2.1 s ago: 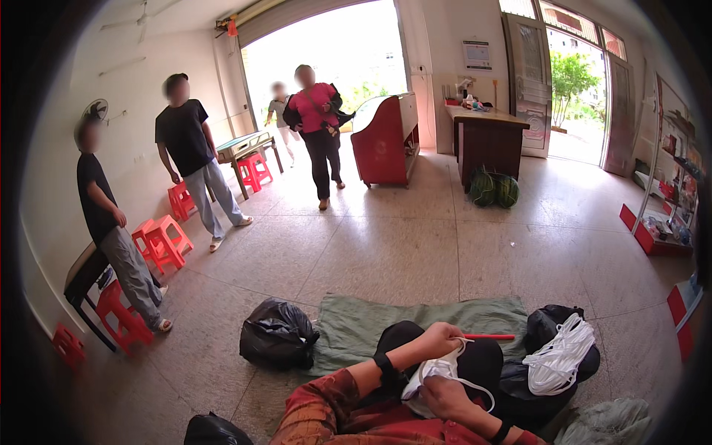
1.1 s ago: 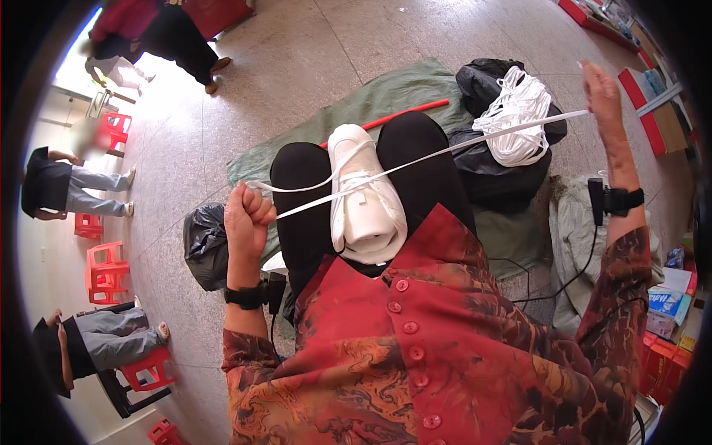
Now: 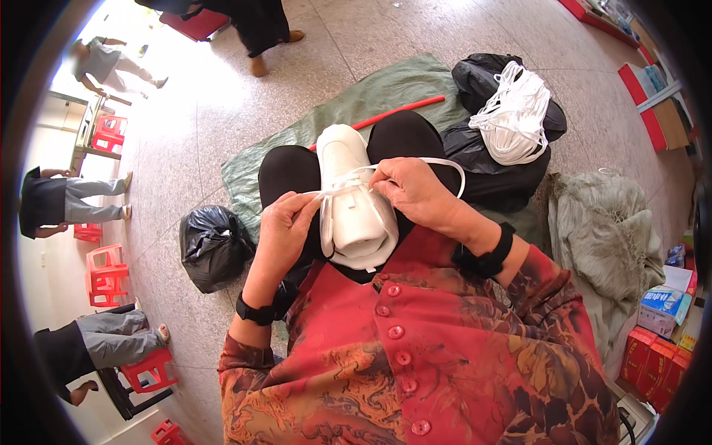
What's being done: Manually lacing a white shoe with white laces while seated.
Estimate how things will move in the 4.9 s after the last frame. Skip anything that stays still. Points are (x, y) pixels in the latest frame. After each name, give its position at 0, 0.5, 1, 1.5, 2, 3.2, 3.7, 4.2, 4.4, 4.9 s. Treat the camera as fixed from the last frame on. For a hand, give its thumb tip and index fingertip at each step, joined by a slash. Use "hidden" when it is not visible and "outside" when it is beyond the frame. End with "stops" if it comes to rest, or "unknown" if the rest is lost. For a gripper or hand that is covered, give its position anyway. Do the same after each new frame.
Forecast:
white shoe: (354, 198) (351, 197) (352, 202) (353, 194) (355, 192) (357, 180) (355, 192) (357, 200) (358, 199) (369, 186)
white shoelace: (352, 186) (344, 188) (342, 191) (346, 180) (346, 188) (357, 184) (366, 189) (370, 190) (370, 190) (380, 175)
left hand: (316, 204)/(319, 197) (311, 204)/(315, 202) (316, 210)/(317, 207) (319, 216)/(319, 211) (338, 209)/(333, 206) (355, 198)/(352, 196) (354, 202)/(351, 195) (333, 210)/(333, 208) (340, 202)/(341, 199) (355, 190)/(355, 182)
right hand: (379, 186)/(377, 184) (376, 193)/(375, 189) (381, 196)/(379, 192) (377, 192)/(384, 193) (372, 204)/(374, 184) (366, 217)/(367, 216) (425, 133)/(421, 138) (412, 171)/(413, 176) (415, 173)/(415, 179) (423, 177)/(417, 175)

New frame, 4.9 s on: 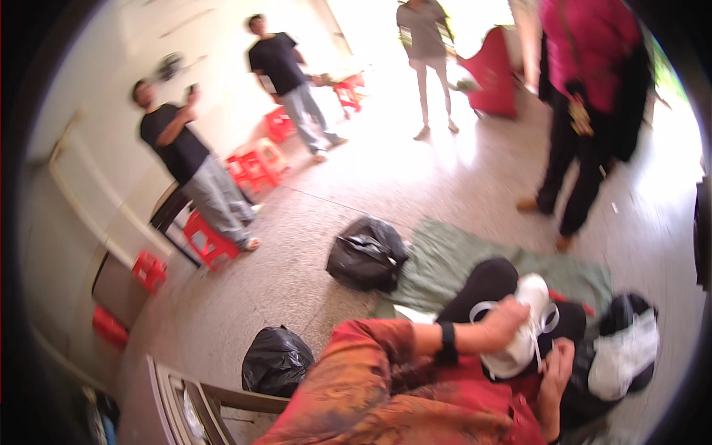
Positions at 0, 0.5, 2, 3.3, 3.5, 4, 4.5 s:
white shoe: (520, 329) (519, 327) (512, 317) (514, 328) (513, 328) (517, 325) (510, 336)
white shoelace: (536, 328) (537, 328) (519, 314) (525, 326) (524, 327) (523, 324) (522, 331)
left hand: (515, 325)/(520, 320) (524, 335)/(534, 332) (502, 328)/(501, 320) (507, 319)/(505, 311) (508, 319)/(507, 313) (512, 314)/(510, 308) (524, 307)/(530, 302)
right hand: (556, 348)/(554, 345) (550, 347)/(552, 336) (520, 328)/(525, 311) (631, 360)/(631, 355) (632, 363)/(633, 358) (630, 383)/(630, 381) (513, 356)/(522, 341)

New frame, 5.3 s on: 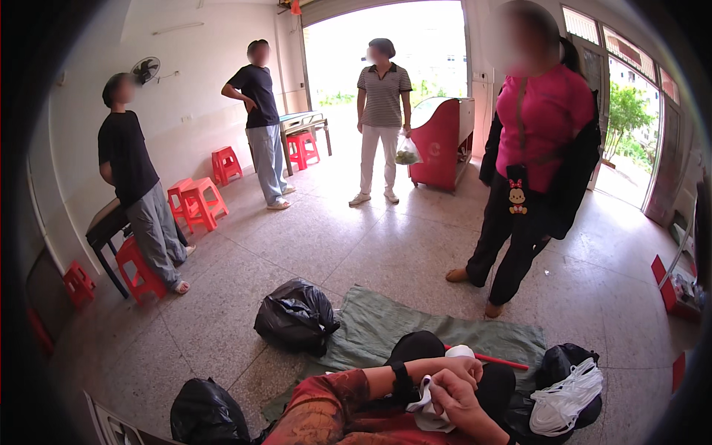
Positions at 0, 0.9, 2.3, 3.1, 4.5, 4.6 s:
white shoe: (441, 395) (446, 388) (446, 383) (446, 383) (448, 385) (451, 382)
white shoelace: (425, 392) (448, 386) (453, 378) (449, 384) (452, 381) (456, 378)
left hand: (471, 392)/(474, 384) (402, 344)/(388, 358) (370, 345)/(381, 340) (366, 320)/(374, 334) (428, 380)/(433, 379) (429, 382)/(434, 383)
right hand: (432, 384)/(433, 386) (462, 396)/(464, 403) (578, 378)/(573, 382) (531, 399)/(534, 390) (464, 394)/(466, 396) (467, 394)/(468, 395)

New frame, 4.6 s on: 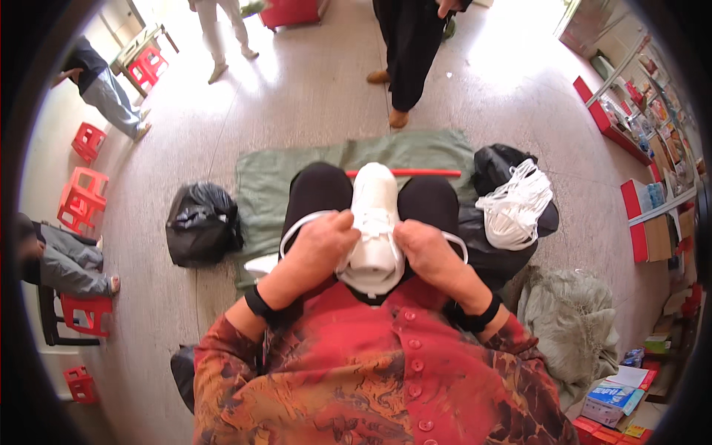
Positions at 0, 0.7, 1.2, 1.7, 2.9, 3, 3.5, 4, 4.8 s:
white shoe: (373, 230) (369, 229) (378, 226) (367, 298) (372, 236) (373, 236) (373, 238) (376, 246) (382, 241)
white shoelace: (374, 225) (368, 231) (376, 222) (373, 251) (391, 244) (392, 243) (385, 235) (381, 240) (388, 243)
left hand: (343, 243)/(350, 241) (348, 240)/(350, 231) (372, 239)/(370, 236) (421, 247)/(415, 240) (357, 233)/(354, 236) (356, 233)/(354, 235) (381, 237)/(387, 227) (405, 222)/(400, 220) (305, 211)/(292, 243)
right hand: (398, 242)/(400, 242) (396, 244)/(394, 238) (400, 244)/(396, 241) (393, 278)/(391, 267) (557, 257)/(544, 278) (563, 258)/(549, 278) (371, 282)/(366, 261) (349, 303)/(360, 300) (563, 199)/(549, 196)

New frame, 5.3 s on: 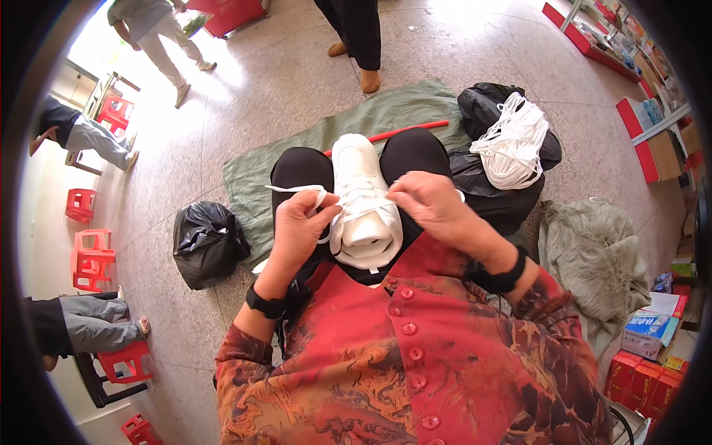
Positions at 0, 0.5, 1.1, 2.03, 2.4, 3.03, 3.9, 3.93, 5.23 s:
white shoe: (363, 204) (361, 204) (363, 201) (366, 203) (363, 202) (356, 201) (363, 199) (365, 198) (359, 220)
white shoelace: (362, 198) (354, 194) (361, 202) (364, 200) (361, 201) (356, 196) (363, 196) (365, 198) (357, 214)
left hand: (336, 207)/(336, 204) (342, 205)/(338, 201) (313, 214)/(322, 222) (326, 226)/(331, 221) (327, 221)/(332, 214) (329, 216)/(331, 216) (349, 231)/(341, 216) (349, 226)/(343, 212) (368, 215)/(363, 192)
right hand: (398, 198)/(396, 196) (370, 202)/(374, 198) (404, 174)/(396, 173) (398, 210)/(397, 209) (389, 212)/(388, 209) (388, 211)/(389, 209) (394, 222)/(398, 213) (400, 216)/(401, 210) (363, 216)/(365, 204)

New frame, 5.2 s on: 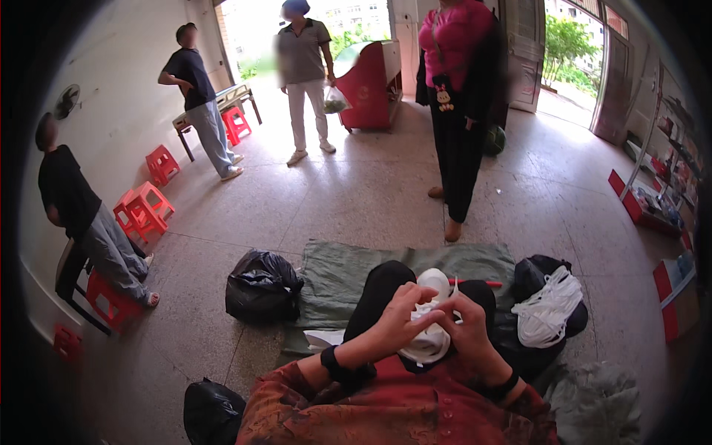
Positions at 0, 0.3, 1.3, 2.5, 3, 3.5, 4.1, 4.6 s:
left hand: (439, 318)/(440, 304) (405, 312)/(399, 330) (425, 316)/(423, 311) (447, 321)/(451, 319) (406, 285)/(396, 306) (330, 276)/(331, 293) (393, 325)/(398, 321) (395, 323)/(399, 322)
right hand: (433, 319)/(437, 312) (483, 307)/(488, 333) (436, 354)/(437, 336) (401, 351)/(406, 346) (510, 268)/(506, 267) (455, 332)/(456, 332) (444, 330)/(448, 331) (440, 333)/(443, 336)

